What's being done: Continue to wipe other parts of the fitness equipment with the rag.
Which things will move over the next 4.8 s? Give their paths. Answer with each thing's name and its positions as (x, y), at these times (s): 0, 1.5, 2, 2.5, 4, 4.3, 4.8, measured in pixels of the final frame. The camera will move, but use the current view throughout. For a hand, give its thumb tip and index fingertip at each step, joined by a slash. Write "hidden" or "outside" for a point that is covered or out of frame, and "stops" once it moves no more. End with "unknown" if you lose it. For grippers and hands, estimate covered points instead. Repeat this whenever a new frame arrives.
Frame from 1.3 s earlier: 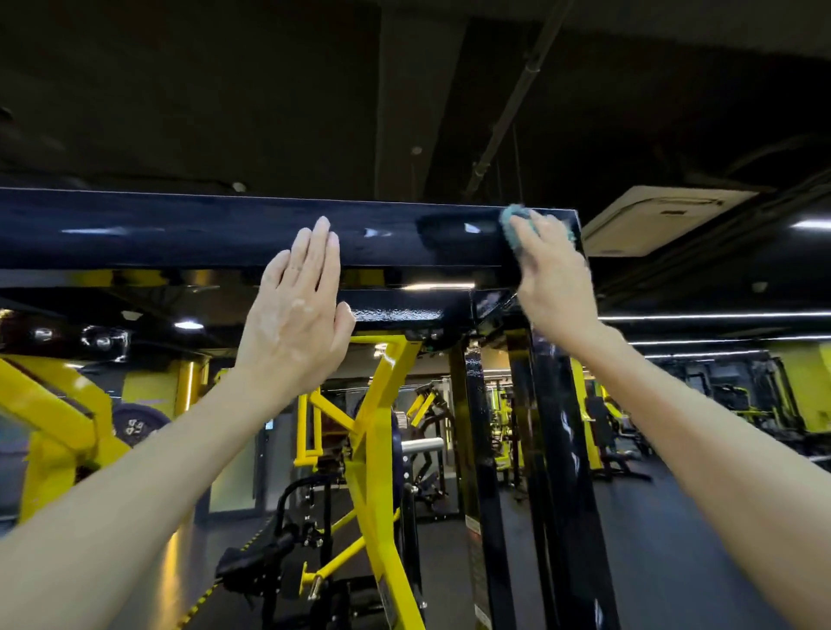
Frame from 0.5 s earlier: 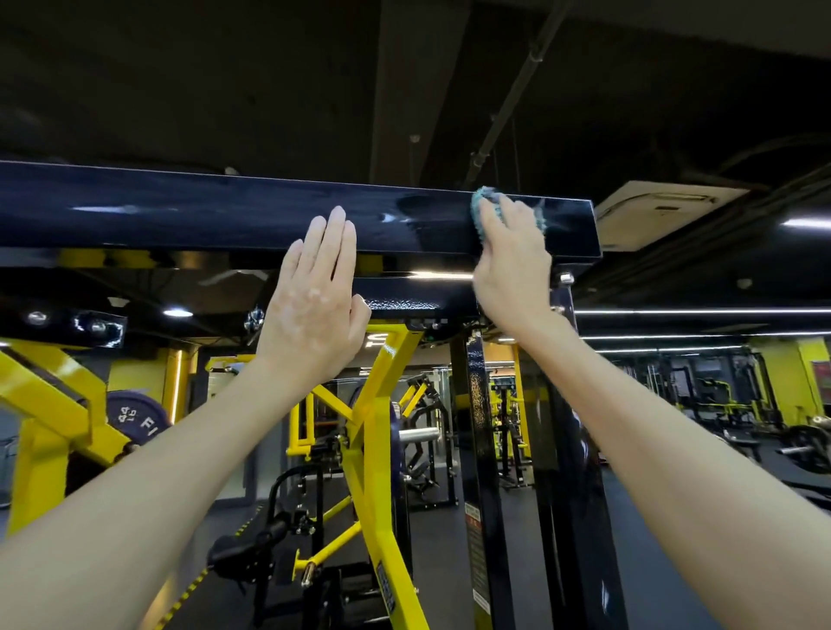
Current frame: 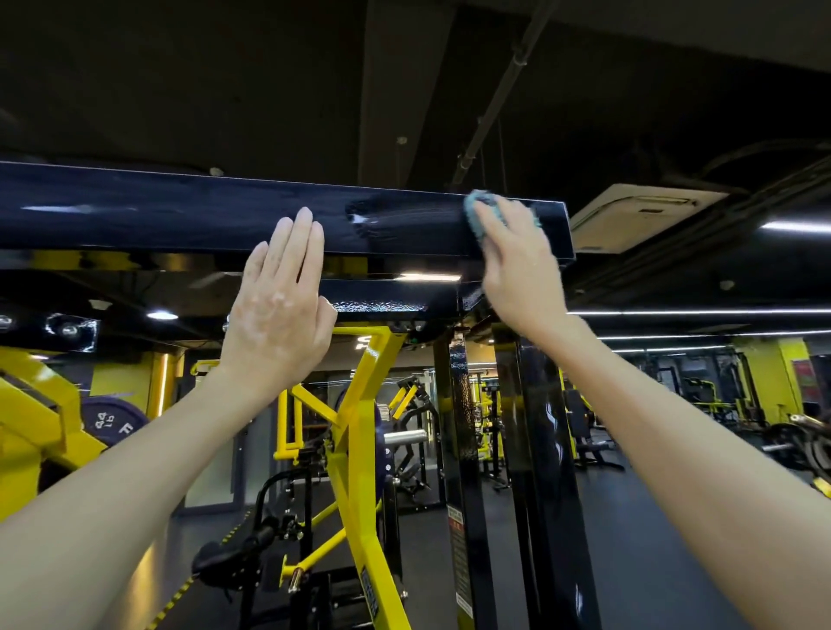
teal cleaning rag: (496, 218) (401, 208) (394, 203) (424, 206) (150, 191) (240, 195) (251, 196)
left hand: (313, 294)/(308, 223) (281, 292)/(268, 215) (229, 301)/(221, 222) (230, 302)/(219, 220) (84, 316)/(80, 233) (65, 314)/(78, 233) (30, 314)/(17, 227)
right hand: (487, 245)/(484, 204) (403, 254)/(382, 199) (378, 246)/(375, 189) (421, 240)/(405, 189) (141, 241)/(120, 171) (241, 241)/(222, 182) (236, 248)/(229, 184)

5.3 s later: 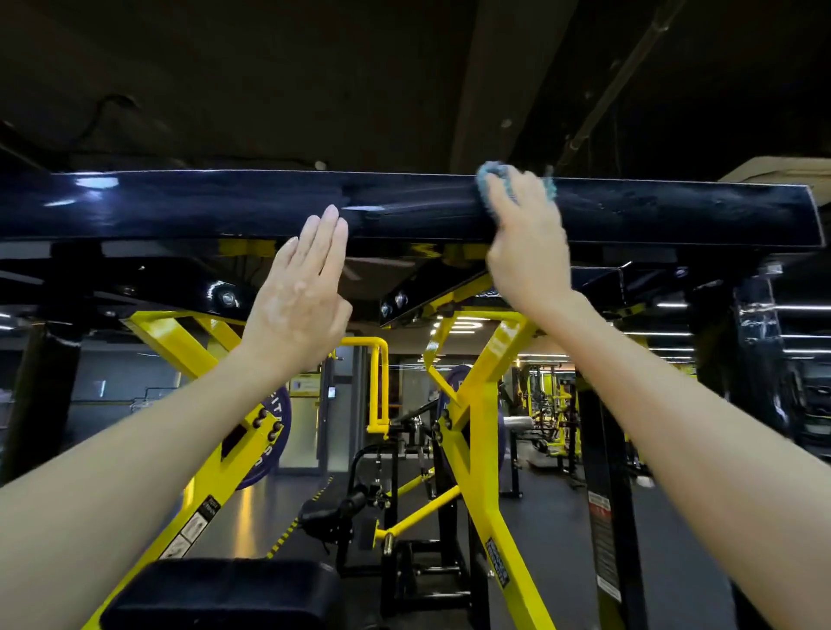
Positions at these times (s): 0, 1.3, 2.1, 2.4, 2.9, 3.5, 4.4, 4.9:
teal cleaning rag: (512, 190) (390, 185) (333, 181) (281, 189) (346, 175) (365, 174) (348, 176) (158, 185)
left hand: (331, 295)/(334, 224) (313, 298)/(312, 220) (247, 292)/(242, 214) (245, 293)/(239, 213) (243, 291)/(239, 212) (245, 292)/(241, 214) (143, 292)/(132, 216) (138, 297)/(129, 222)
right hand: (507, 229)/(495, 175) (378, 230)/(388, 178) (323, 208)/(330, 173) (288, 225)/(285, 174) (333, 212)/(341, 172) (364, 208)/(368, 152) (338, 213)/(344, 162) (165, 227)/(153, 170)

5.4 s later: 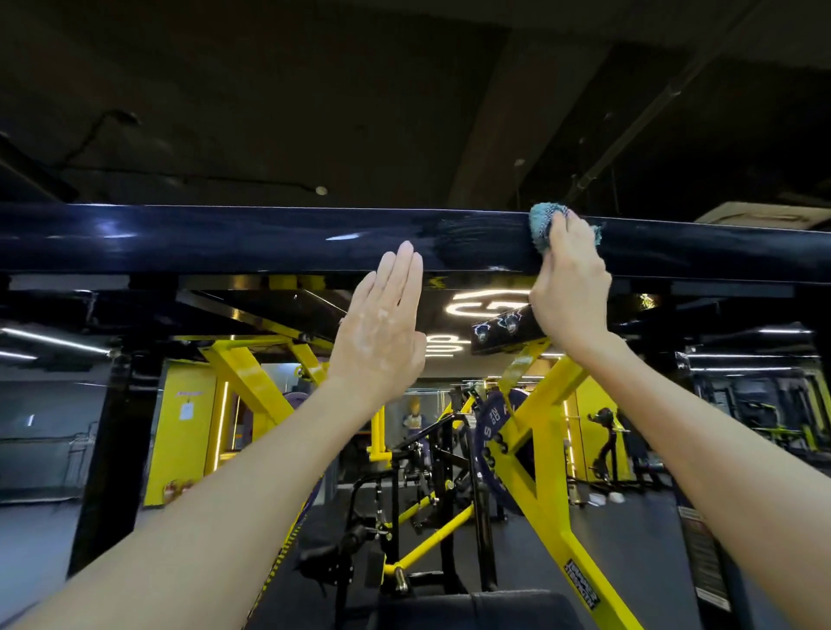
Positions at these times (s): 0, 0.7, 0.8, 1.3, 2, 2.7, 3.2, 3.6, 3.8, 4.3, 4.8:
teal cleaning rag: (560, 229) (540, 224) (548, 225) (454, 222) (308, 229) (340, 223) (413, 238) (286, 231) (261, 236) (537, 249) (344, 238)
left hand: (404, 330)/(409, 257) (399, 336)/(405, 258) (403, 336)/(407, 258) (379, 339)/(393, 261) (209, 326)/(195, 250) (206, 333)/(195, 256) (207, 331)/(194, 255) (209, 338)/(194, 259) (202, 337)/(193, 256) (286, 323)/(289, 251) (277, 329)/(286, 252)
right hand: (549, 252)/(557, 214) (533, 252)/(541, 212) (535, 251)/(547, 211) (457, 258)/(457, 203) (302, 276)/(296, 220) (335, 256)/(329, 223) (415, 271)/(412, 223) (286, 276)/(275, 234) (278, 283)/(257, 226) (530, 275)/(540, 237) (348, 281)/(338, 229)

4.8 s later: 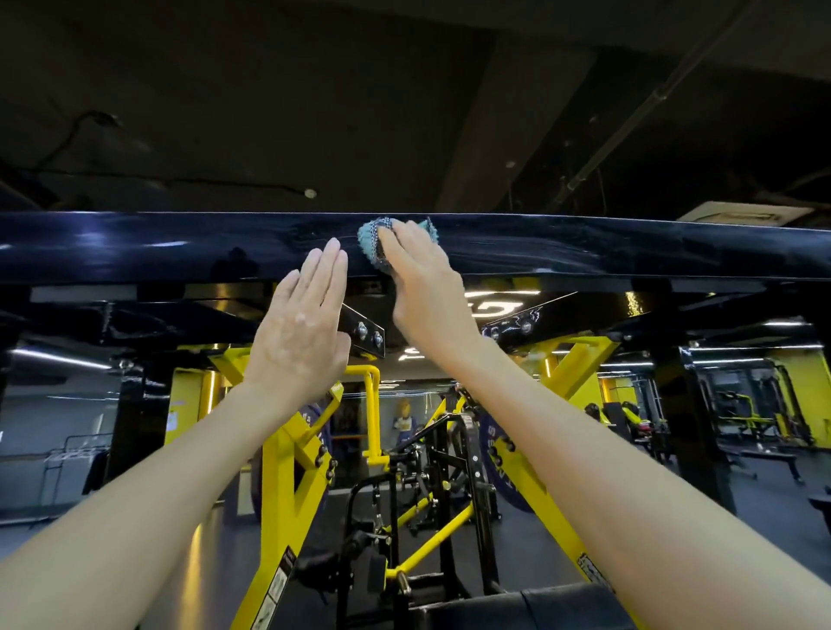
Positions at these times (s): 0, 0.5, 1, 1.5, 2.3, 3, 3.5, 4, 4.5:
teal cleaning rag: (393, 243) (442, 225) (226, 238) (246, 229) (194, 236) (116, 232) (59, 239) outside (26, 229)
left hand: (326, 335)/(336, 258) (197, 330)/(185, 251) (130, 321)/(123, 250) (42, 326)/(36, 253) (59, 340)/(39, 254) outside outside outside outside
right hand: (397, 285)/(388, 233) (431, 260)/(438, 213) (239, 272)/(226, 222) (237, 258)/(241, 222) (193, 280)/(188, 224) (108, 263)/(119, 221) (68, 277)/(61, 223) outside (30, 266)/(20, 208)

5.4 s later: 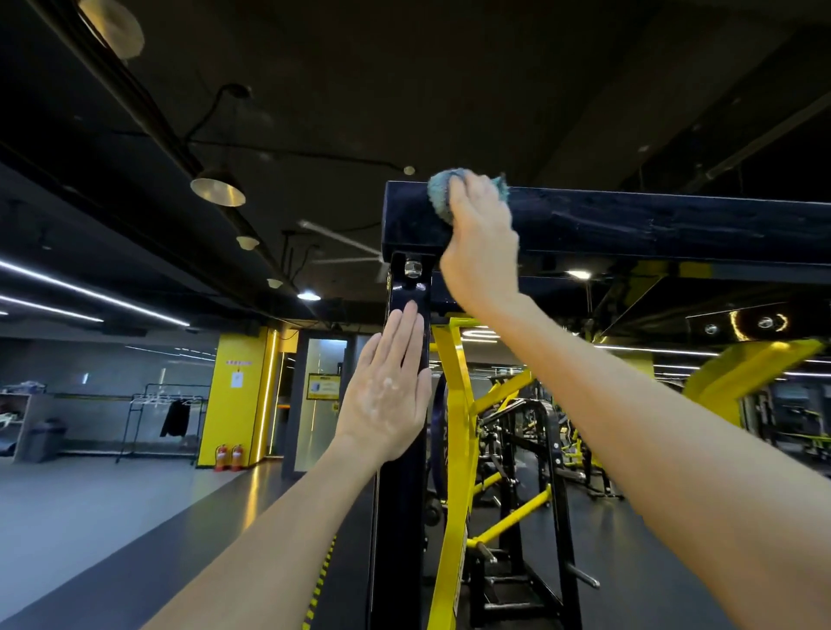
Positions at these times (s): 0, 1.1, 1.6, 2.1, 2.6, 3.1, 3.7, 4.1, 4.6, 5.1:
teal cleaning rag: (462, 195) (381, 206) (540, 207) (432, 212) (420, 318) (409, 365) (422, 351) (403, 493) (410, 440) (399, 398)
left hand: (427, 368)/(415, 313) (426, 368)/(415, 319) (427, 369)/(415, 314) (429, 368)/(416, 313) (346, 324)/(362, 259) (403, 330)/(418, 276) (400, 373)/(405, 329) (388, 432)/(404, 380) (374, 510)/(379, 440) outside/(409, 579)
right hand: (457, 229)/(460, 173) (384, 242)/(371, 192) (548, 240)/(542, 190) (437, 245)/(426, 200) (458, 348)/(415, 310) (412, 400)/(388, 358) (413, 387)/(391, 342) (426, 524)/(392, 485) (422, 478)/(401, 433) (423, 423)/(402, 383)

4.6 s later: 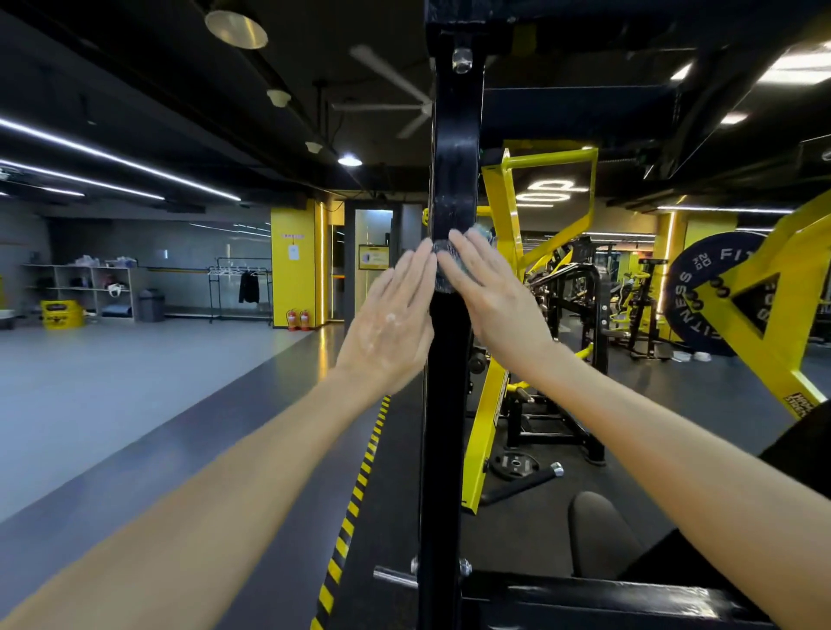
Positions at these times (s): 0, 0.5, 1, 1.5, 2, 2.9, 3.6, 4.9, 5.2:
teal cleaning rag: (458, 258) (447, 219) (439, 336) (436, 391) (432, 314) (496, 478) (577, 567) (559, 576) (509, 575)
left hand: (426, 314)/(428, 255) (434, 421)/(457, 371) (430, 472)/(452, 421) (421, 514)/(444, 459) (422, 518)/(443, 465) (469, 495)/(468, 493) (543, 583)/(535, 554) outside/(480, 589) outside/(479, 592)
right hand: (469, 294)/(449, 251) (471, 243)/(450, 202) (464, 347)/(434, 314) (458, 409)/(430, 376) (460, 338)/(434, 299) (495, 478)/(479, 450) (585, 554)/(567, 543) (559, 603)/(551, 585) (515, 619)/(499, 581)

